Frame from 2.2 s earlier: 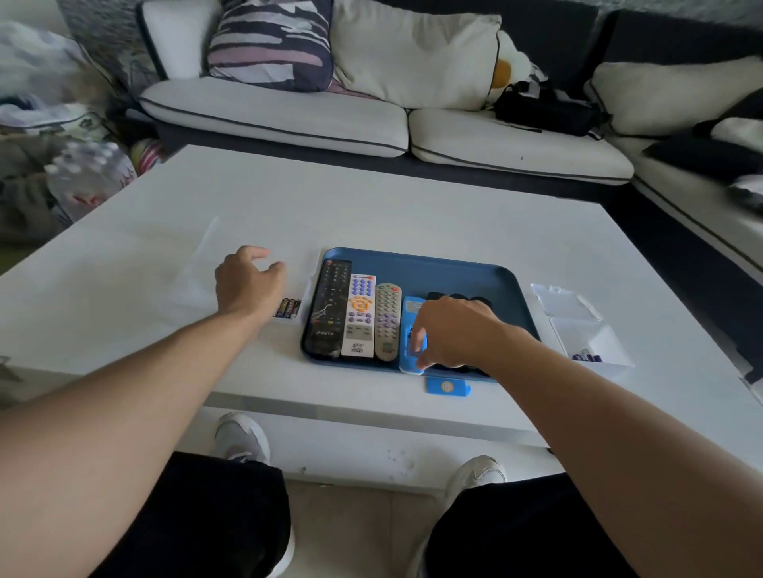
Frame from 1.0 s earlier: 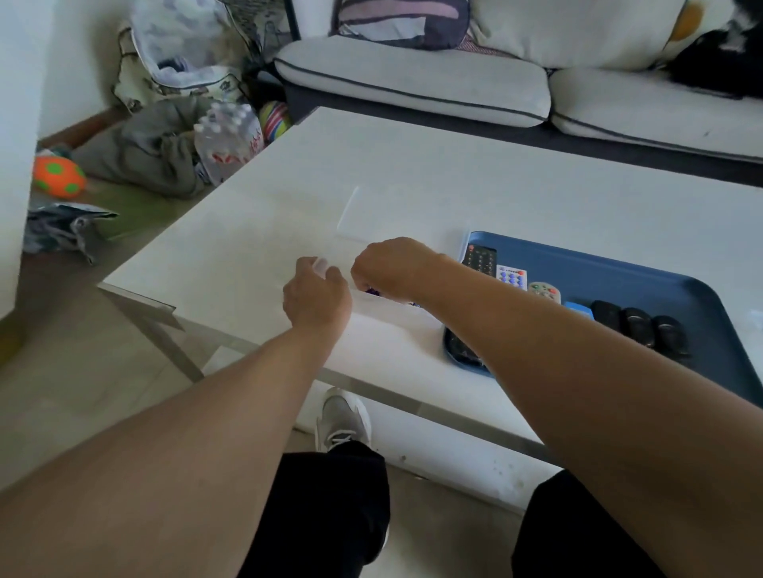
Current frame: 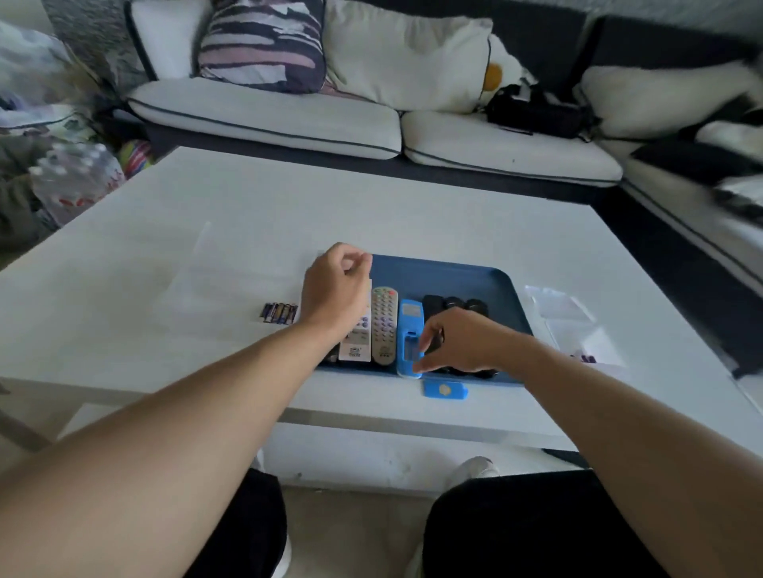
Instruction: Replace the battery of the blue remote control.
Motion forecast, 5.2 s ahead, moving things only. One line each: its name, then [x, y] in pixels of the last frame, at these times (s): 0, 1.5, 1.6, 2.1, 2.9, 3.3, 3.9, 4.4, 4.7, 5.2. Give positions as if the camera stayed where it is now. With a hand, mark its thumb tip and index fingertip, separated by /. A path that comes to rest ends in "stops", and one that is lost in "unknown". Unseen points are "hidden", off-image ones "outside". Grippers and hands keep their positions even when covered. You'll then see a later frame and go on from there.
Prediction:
blue remote control with white face: [410, 337] [393, 270] [396, 270] [399, 261] [414, 274] [412, 281] [398, 267] [396, 265] [394, 264] [380, 260]
dark blue AAA battery: hidden [431, 294] [430, 289] [435, 277] [412, 302] [410, 309] [402, 289] stops
dark blue AAA battery: hidden [440, 297] [439, 292] [454, 285] [452, 283] [451, 283] [437, 268] [433, 260] [421, 282] [414, 287]
left hand: [364, 252]/[365, 256] [388, 266]/[403, 273] [390, 265]/[405, 273] [388, 256]/[409, 267] [413, 268]/[431, 282] [412, 282]/[432, 286] [402, 270]/[408, 272] [408, 274]/[407, 270] [411, 275]/[411, 271] [400, 276]/[401, 272]
right hand: [410, 368]/[423, 356] [426, 275]/[416, 271] [428, 268]/[414, 266] [437, 258]/[424, 259] [407, 289]/[417, 279] [405, 300]/[429, 286] [429, 275]/[434, 269] [437, 266]/[423, 255] [420, 279]/[433, 279] [417, 295]/[404, 278]

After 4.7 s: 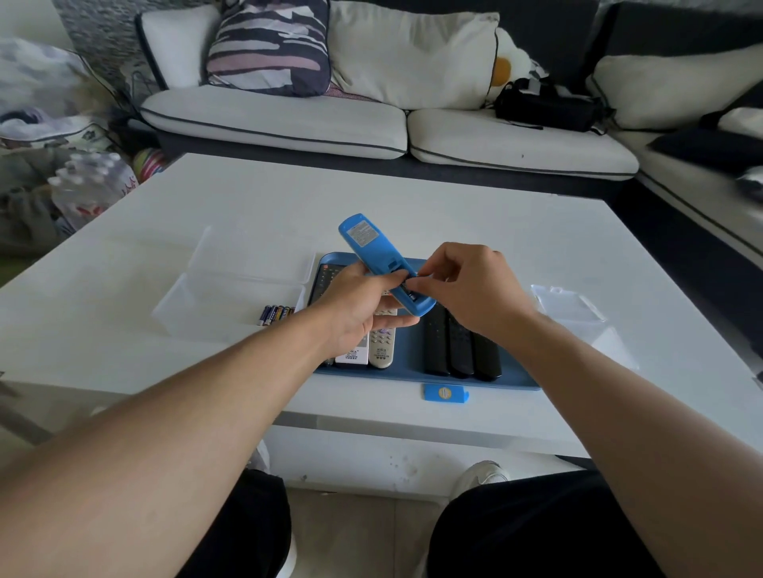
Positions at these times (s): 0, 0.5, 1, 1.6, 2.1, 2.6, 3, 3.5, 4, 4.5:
blue remote control with white face: [386, 265] [372, 261] [372, 262] [386, 267] [380, 285] [358, 291] [368, 281] [378, 284] stops
blue battery cover: [445, 393] [445, 393] [445, 393] [445, 393] [432, 392] [418, 391] [413, 288] [385, 302] [390, 296] [390, 297]
dark blue AAA battery: [402, 292] [398, 293] [396, 296] [394, 299] [388, 316] [361, 300] [371, 304] [375, 301] [378, 298] [378, 294]
dark blue AAA battery: [412, 282] [406, 288] [404, 292] [401, 297] [396, 313] [367, 299] [377, 302] hidden hidden hidden
left hand: [404, 276]/[405, 272] [393, 277]/[395, 273] [400, 277]/[391, 271] [404, 293]/[397, 275] [398, 317]/[390, 294] [373, 272]/[380, 285] [373, 266]/[388, 288] [381, 259]/[403, 280] [382, 263]/[403, 283] [379, 265]/[403, 286]
right hand: [412, 280]/[425, 280] [409, 296]/[395, 279] [396, 285]/[397, 283] [405, 320]/[413, 301] [437, 399]/[442, 385] [428, 386]/[430, 393] [411, 295]/[414, 292] [380, 303]/[382, 277] [389, 298]/[392, 272] [392, 293]/[393, 273]

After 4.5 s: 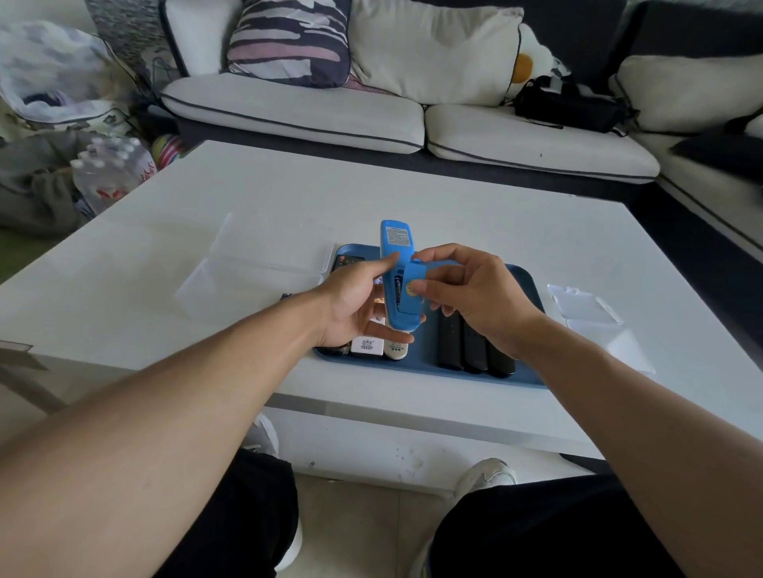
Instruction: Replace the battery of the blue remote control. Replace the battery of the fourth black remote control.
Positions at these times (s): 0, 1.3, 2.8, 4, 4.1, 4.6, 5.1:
blue remote control with white face: [401, 275] [425, 282] [435, 319] [447, 325] stops
slim black remote control: [449, 338] [449, 338] [449, 338] [436, 271] [419, 264] [395, 226] [399, 235]
left hand: [400, 257]/[423, 279] [420, 266]/[417, 277] [419, 350]/[429, 311] [450, 303]/[440, 299] [441, 287]/[435, 284] [423, 250]/[420, 245] [411, 245]/[415, 250]
right hand: [414, 285]/[415, 265] [416, 328]/[399, 296] [450, 301]/[455, 279] [432, 224]/[442, 225] [441, 219]/[445, 218] [436, 250]/[437, 266] [438, 260]/[443, 262]

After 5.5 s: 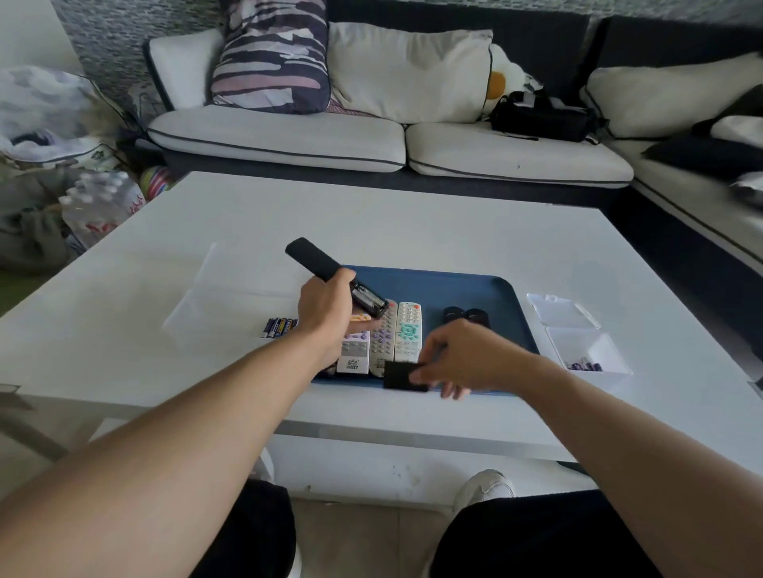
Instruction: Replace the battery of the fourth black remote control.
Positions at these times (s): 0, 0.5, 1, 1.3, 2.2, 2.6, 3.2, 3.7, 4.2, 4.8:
slim black remote control: [336, 277] [374, 277] [385, 279] [381, 282] [394, 281] [380, 284] [384, 300] [379, 304] [380, 304] [371, 270]
black battery cover: [405, 375] [414, 411] [417, 404] stops
black and silver AAA battery: [370, 297] [390, 312] [399, 319] [397, 320] [423, 315] [435, 312] hidden hidden hidden [414, 309]
black and silver AAA battery: [365, 303] [382, 314] [391, 321] [388, 322] [374, 324] [368, 325] [365, 351] hidden hidden [374, 308]
left hand: [352, 274]/[355, 282] [383, 269]/[396, 282] [377, 262]/[410, 281] [375, 264]/[406, 281] [400, 273]/[404, 277] [376, 261]/[399, 295] [387, 283]/[393, 315] [382, 283]/[402, 312] [383, 281]/[403, 313] [359, 250]/[399, 260]
right hand: [411, 378]/[425, 371] [417, 407]/[441, 399] [389, 339]/[385, 303] [387, 340]/[382, 303] [386, 316]/[398, 311] [418, 296]/[403, 291] [370, 344]/[364, 340] [367, 349]/[361, 341] [369, 345]/[362, 337] [373, 317]/[370, 286]

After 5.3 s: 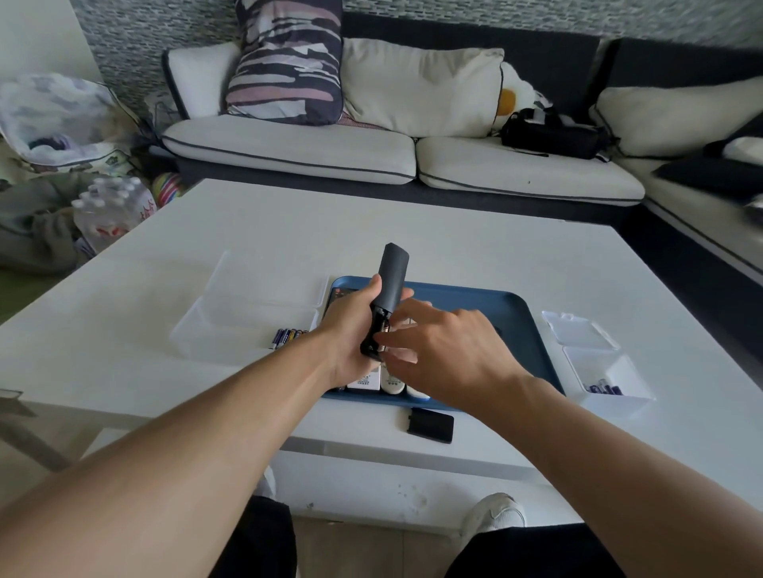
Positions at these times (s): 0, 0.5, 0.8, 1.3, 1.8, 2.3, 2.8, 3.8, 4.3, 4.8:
slim black remote control: [386, 299] [379, 306] [383, 309] [384, 316] [397, 335] [433, 327] [435, 322] [434, 333] [451, 355] [446, 369]
black and silver AAA battery: [384, 337] hidden hidden hidden hidden [605, 351] hidden hidden hidden hidden
left hand: [376, 280]/[414, 298] [375, 287]/[406, 309] [376, 289]/[402, 314] [378, 296]/[410, 319] [405, 311]/[429, 338] [440, 304]/[463, 333] [432, 300]/[461, 326] [431, 318]/[443, 337] [385, 304]/[390, 309] [310, 291]/[320, 284]
right hand: [390, 355]/[387, 357] [387, 344]/[373, 345] [386, 355]/[375, 354] [390, 360]/[372, 351] [424, 307]/[424, 308] [605, 363]/[606, 365] [597, 378]/[588, 381] [449, 370]/[457, 369] [454, 380]/[467, 378] [451, 405]/[460, 400]

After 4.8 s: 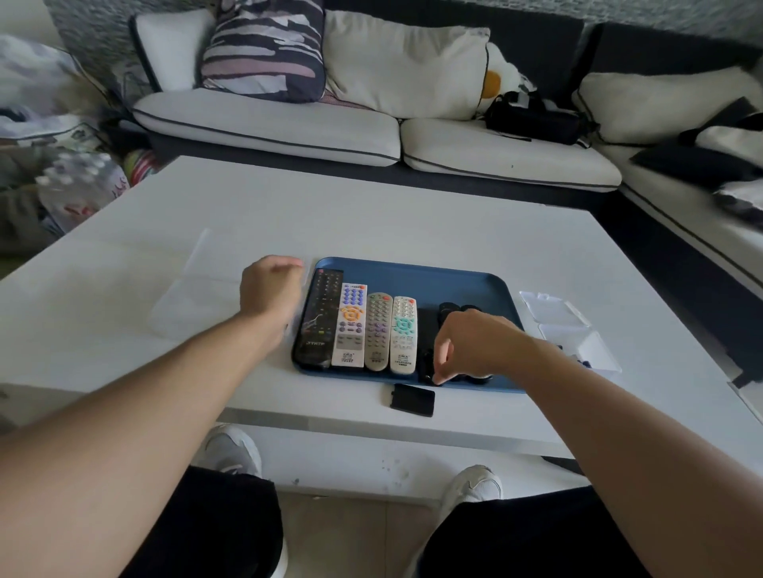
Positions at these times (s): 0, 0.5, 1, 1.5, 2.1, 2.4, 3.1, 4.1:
slim black remote control: [427, 346] hidden hidden hidden [423, 343] [427, 344] [433, 290] [397, 292]
pair of dark blue AAA batteries: hidden [261, 318] [249, 319] [226, 320] [420, 273] [431, 286] [458, 320] [413, 310]
left hand: [293, 270]/[303, 263] [177, 297]/[142, 278] [163, 309]/[168, 295] [162, 292]/[165, 298] [270, 235]/[273, 240] [388, 264]/[396, 280] [413, 276]/[413, 306] [396, 284]/[412, 303]
right hand: [431, 380]/[440, 374] [304, 303]/[291, 309] [272, 302]/[264, 311] [246, 309]/[247, 316] [403, 258]/[402, 255] [431, 371]/[435, 365] [436, 330]/[445, 330] [415, 302]/[408, 300]

